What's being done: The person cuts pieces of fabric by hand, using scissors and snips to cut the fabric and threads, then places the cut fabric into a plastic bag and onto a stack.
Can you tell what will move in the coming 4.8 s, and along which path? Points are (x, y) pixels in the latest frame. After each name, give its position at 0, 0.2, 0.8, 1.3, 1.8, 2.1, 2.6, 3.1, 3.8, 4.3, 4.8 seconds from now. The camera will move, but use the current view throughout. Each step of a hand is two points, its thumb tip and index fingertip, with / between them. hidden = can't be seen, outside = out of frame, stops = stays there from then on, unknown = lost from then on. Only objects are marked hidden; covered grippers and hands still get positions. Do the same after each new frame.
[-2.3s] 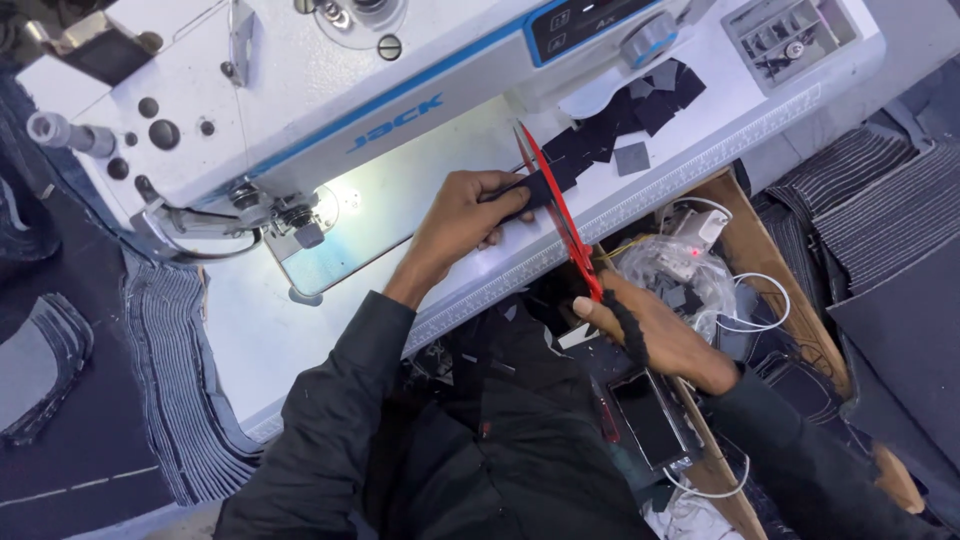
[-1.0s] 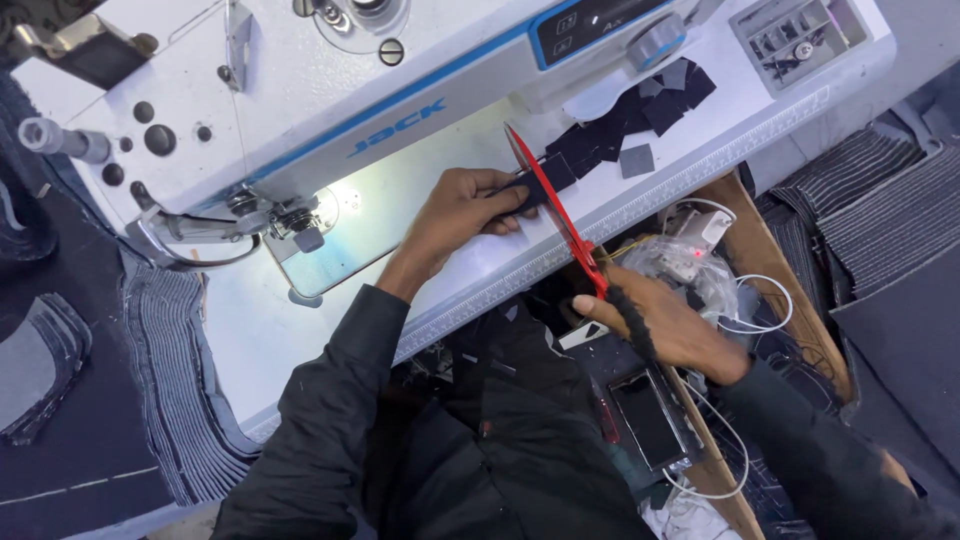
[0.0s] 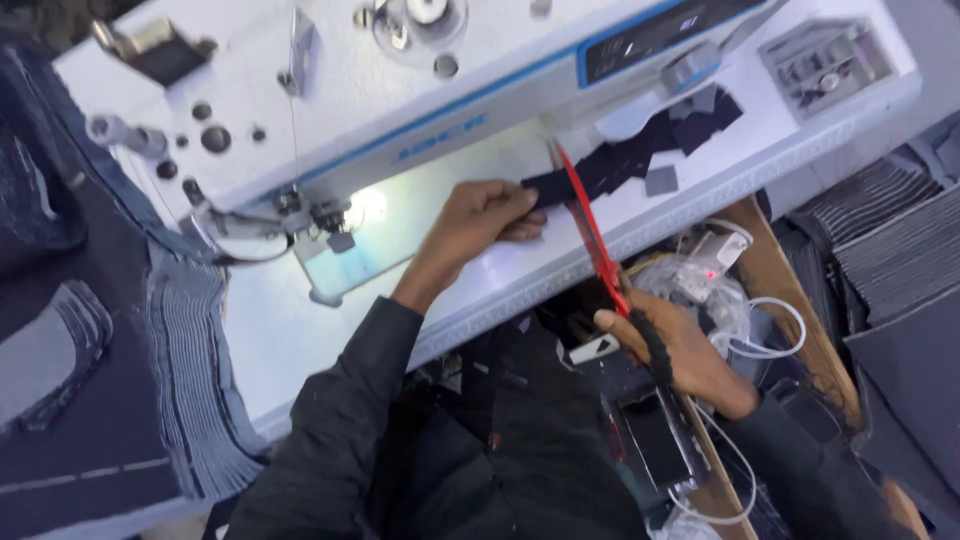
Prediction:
red scissors with black wrapped handles: (606, 270) (610, 281) (569, 264) (587, 266) (535, 233) (463, 229) stops
grey fabric piece with rounded corner: (33, 360) (33, 360) (33, 360) (33, 360) (33, 360) (33, 360) (33, 360) (35, 395) (447, 402) (408, 470) (414, 438)
left hand: (529, 187)/(539, 200) (528, 185)/(536, 194) (532, 190)/(540, 194) (533, 195)/(535, 206) (454, 420)/(440, 416) (139, 418)/(115, 413) (86, 388)/(72, 377) (49, 416)/(12, 400) (362, 425)/(351, 390) (372, 427)/(419, 399) (381, 408)/(423, 377)
right hand: (604, 318)/(624, 336) (615, 323)/(624, 342) (569, 311)/(586, 326) (588, 311)/(613, 334) (541, 285)/(575, 272) (499, 300)/(509, 259) (536, 407)/(535, 386) (465, 443)/(459, 418) (453, 392)/(446, 381) (438, 449)/(432, 432) (456, 455)/(452, 448)

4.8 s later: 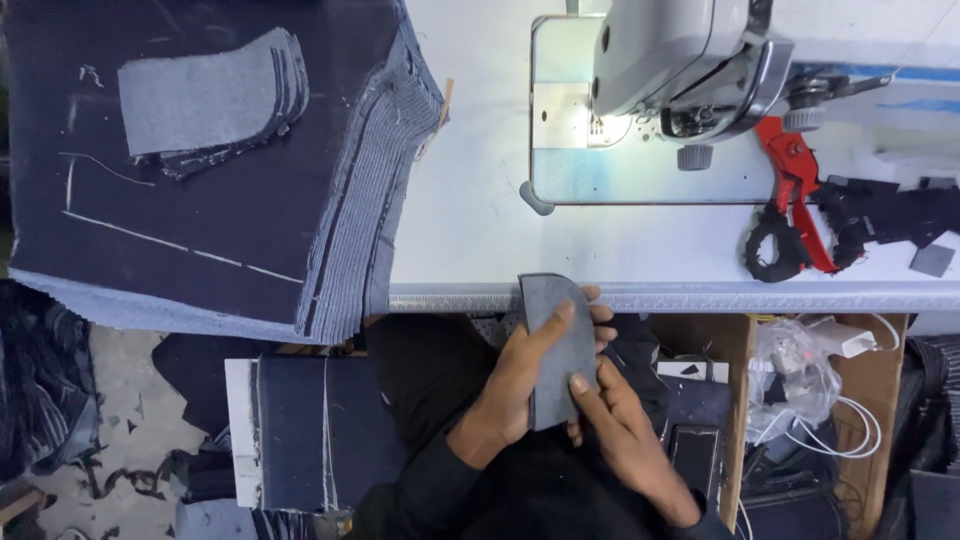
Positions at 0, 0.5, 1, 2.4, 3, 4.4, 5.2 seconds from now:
red scissors with black wrapped handles: (792, 175) (792, 175) (792, 175) (792, 175) (792, 175) (792, 175) (769, 270)
grey fabric piece with rounded corner: (558, 348) (580, 324) (615, 300) (611, 354) (615, 366) (627, 271) (631, 278)
left hand: (563, 303)/(596, 294) (533, 298)/(614, 317) (587, 335)/(579, 318) (615, 317)/(627, 291) (611, 285)/(672, 285) (602, 322)/(605, 297) (599, 326)/(602, 299)
right hand: (574, 383)/(559, 373) (593, 359)/(577, 354) (672, 335)/(678, 334) (626, 341)/(614, 313) (641, 366)/(617, 342) (795, 257)/(830, 234) (727, 332)/(734, 340)

